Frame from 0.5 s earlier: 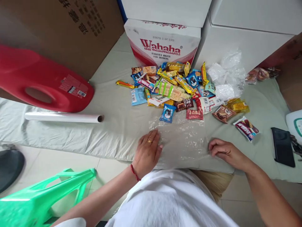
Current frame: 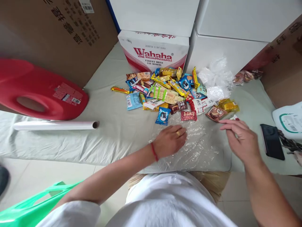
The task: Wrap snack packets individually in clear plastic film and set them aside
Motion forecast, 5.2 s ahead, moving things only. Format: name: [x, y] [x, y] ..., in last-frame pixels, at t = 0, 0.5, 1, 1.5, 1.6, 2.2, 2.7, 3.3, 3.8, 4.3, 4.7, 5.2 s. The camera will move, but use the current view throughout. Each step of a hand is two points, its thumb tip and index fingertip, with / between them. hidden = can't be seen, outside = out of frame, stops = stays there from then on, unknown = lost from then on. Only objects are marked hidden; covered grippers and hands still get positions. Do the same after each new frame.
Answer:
clear plastic film sheet: [189, 145] [183, 147] [184, 148] [184, 149] [185, 149] [178, 145] [179, 146] [179, 148] stops
green and beige cracker packet: [165, 95] [165, 95] [165, 95] [165, 95] [165, 95] [165, 95] [165, 95] [165, 94] [161, 93] [162, 96] [162, 95] [177, 115]
left hand: [185, 141]/[186, 137] [168, 145]/[163, 131] [173, 146]/[174, 134] [171, 133]/[173, 132] [171, 135]/[172, 134] [149, 126]/[139, 121] [162, 137]/[162, 126] [160, 137]/[159, 128] [159, 137]/[159, 127] [160, 137]/[159, 128] [160, 137]/[159, 127] [162, 138]/[160, 125]
right hand: [227, 129]/[219, 128] [200, 145]/[197, 132] [206, 141]/[203, 130] [209, 133]/[208, 134] [212, 133]/[210, 133] [197, 113]/[196, 106] [202, 141]/[199, 131] [175, 103]/[175, 95] [168, 96]/[167, 90] [171, 103]/[169, 96] [171, 102]/[170, 96] [180, 121]/[179, 115]

